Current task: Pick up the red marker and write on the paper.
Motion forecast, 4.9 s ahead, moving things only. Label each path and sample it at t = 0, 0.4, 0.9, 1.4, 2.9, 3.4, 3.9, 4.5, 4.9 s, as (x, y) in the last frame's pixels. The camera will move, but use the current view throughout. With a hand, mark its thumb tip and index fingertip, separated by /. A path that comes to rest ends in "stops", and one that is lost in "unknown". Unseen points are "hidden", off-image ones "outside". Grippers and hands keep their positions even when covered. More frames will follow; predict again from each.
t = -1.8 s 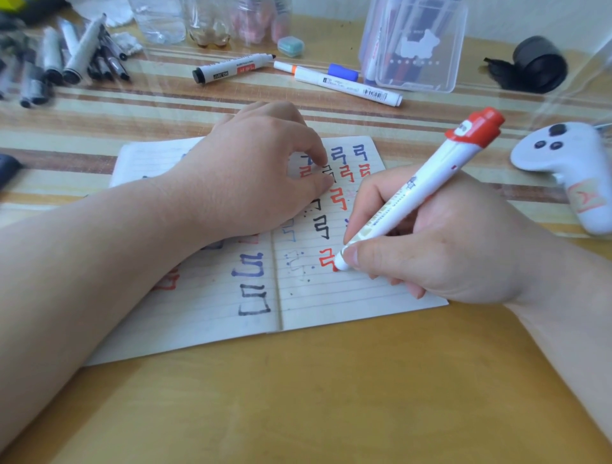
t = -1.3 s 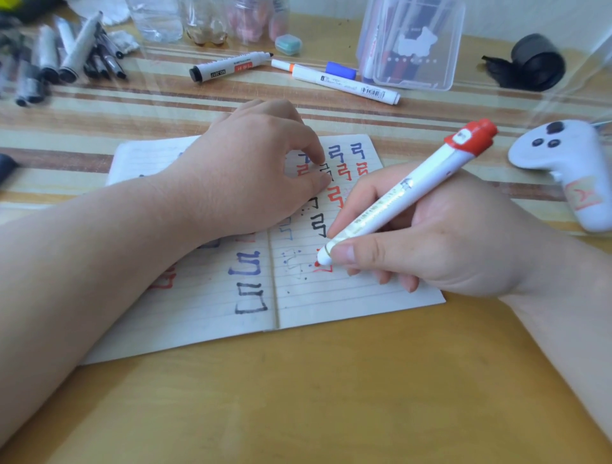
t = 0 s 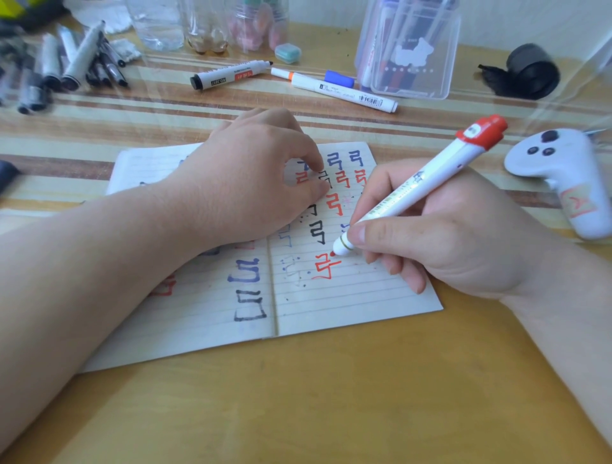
red and white marker: (421, 186) (418, 195) (419, 182) (419, 189) hidden (437, 103) (333, 109) (368, 124) (376, 42)
left hand: (333, 173)/(327, 165) (336, 172)/(326, 162) (333, 174)/(327, 164) (337, 171)/(327, 164) (283, 122)/(331, 123) (361, 161)/(354, 143) (329, 92)/(306, 102) (342, 101)/(348, 131) (331, 107)/(322, 118)
right hand: (343, 242)/(359, 244) (341, 238)/(367, 255) (343, 226)/(342, 243) (357, 244)/(367, 241) unknown

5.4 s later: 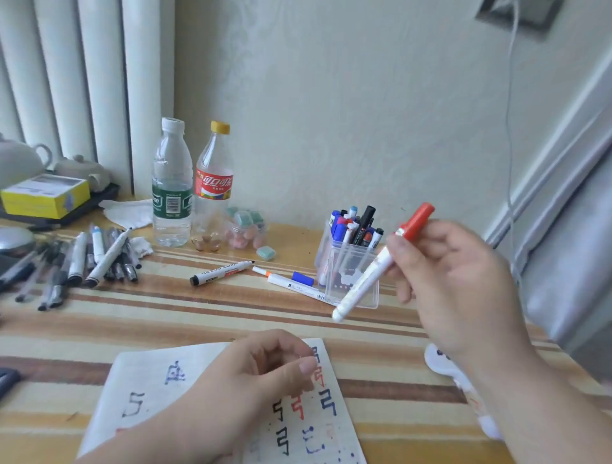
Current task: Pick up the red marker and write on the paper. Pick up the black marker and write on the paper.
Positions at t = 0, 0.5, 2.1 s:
red and white marker: (383, 261) (368, 179) (349, 221)
left hand: (318, 363)/(314, 358) (313, 361)/(307, 364) (294, 339)/(292, 355)
right hand: (392, 236)/(394, 240) (373, 157)/(384, 128) (272, 263)/(265, 261)

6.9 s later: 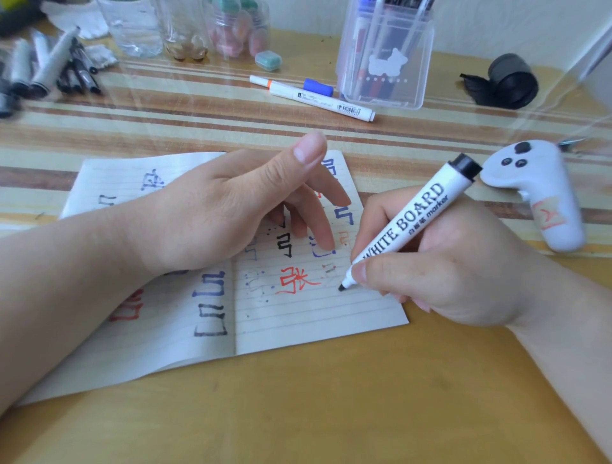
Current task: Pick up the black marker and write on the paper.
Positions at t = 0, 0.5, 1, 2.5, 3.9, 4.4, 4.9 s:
black whiteboard marker: hidden hidden (414, 201) (432, 138) (411, 140) (414, 87) (390, 76)
blue marker cap: (318, 87) (318, 87) (318, 87) (300, 119) (326, 116) (310, 117) (315, 138)
open lined notebook: (234, 258) (234, 258) (234, 258) (249, 243) (249, 237) stops

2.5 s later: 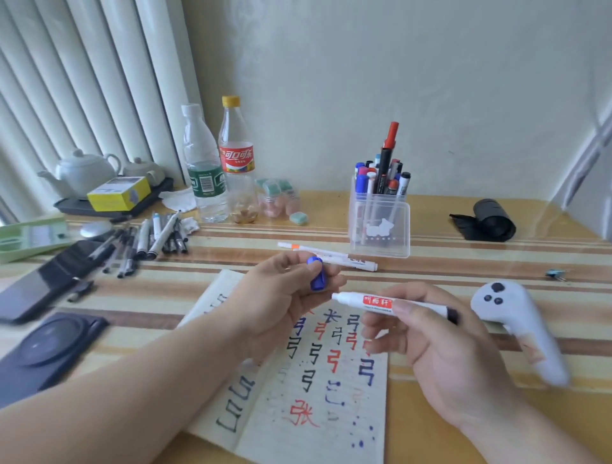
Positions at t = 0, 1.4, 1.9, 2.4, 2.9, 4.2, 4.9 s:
black whiteboard marker: (394, 307) (383, 309) (381, 280) (370, 265) (337, 316) (402, 139) (389, 160)
blue marker cap: (317, 274) (329, 282) (317, 284) (322, 293) (339, 269) (423, 94) (402, 117)
left hand: (318, 266)/(323, 266) (325, 269)/(321, 279) (339, 288)/(320, 277) (344, 291)/(328, 286) (348, 289)/(349, 286) (363, 319)/(358, 308) (367, 325)/(364, 328)
right hand: (394, 312)/(372, 303) (363, 300)/(356, 288) (395, 291)/(399, 275) (374, 252)/(380, 255) (319, 305)/(327, 302) (399, 131)/(408, 127) (384, 151)/(398, 148)

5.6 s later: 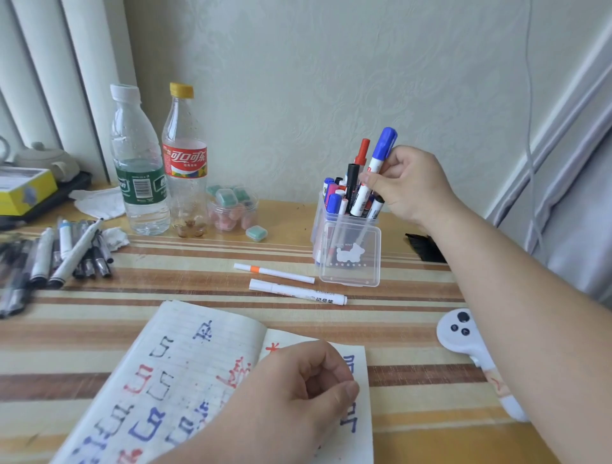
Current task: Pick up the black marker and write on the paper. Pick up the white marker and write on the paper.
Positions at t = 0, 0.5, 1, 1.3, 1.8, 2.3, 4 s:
black whiteboard marker: (367, 185) (360, 195) (362, 197) (360, 211) stops
blue marker cap: (384, 144) (365, 160) (372, 160) (371, 175) stops
white marker: (297, 292) (297, 292) (297, 292) (297, 292) (295, 292) (294, 292) (373, 462)
open lined notebook: (234, 407) (234, 407) (234, 407) (234, 407) (234, 407) (242, 423) outside
left hand: (353, 381)/(348, 388) (356, 380)/(348, 386) (353, 379)/(345, 384) (356, 379)/(346, 389) (339, 379)/(342, 375) (304, 434)/(271, 316) (273, 363)/(305, 351)
right hand: (361, 173)/(376, 172) (348, 192)/(364, 197) (360, 176)/(367, 137) (362, 186)/(365, 159) (298, 286)/(286, 277) (295, 299)/(289, 290) outside

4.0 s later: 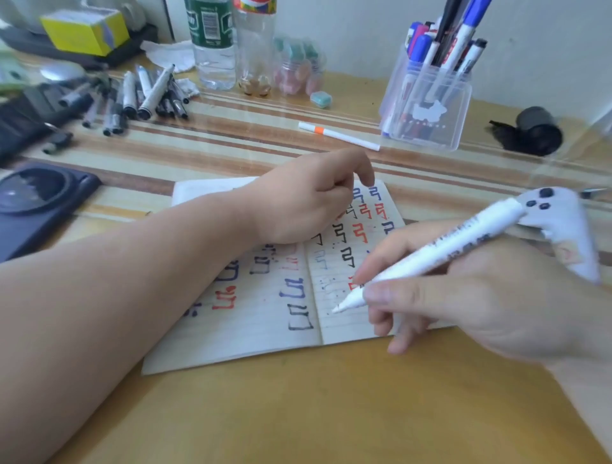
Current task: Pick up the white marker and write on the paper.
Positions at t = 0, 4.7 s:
white marker: (435, 254) (477, 222)
left hand: (340, 191)/(371, 185) (384, 187)/(377, 178)
right hand: (348, 287)/(352, 290) (398, 239)/(400, 230)

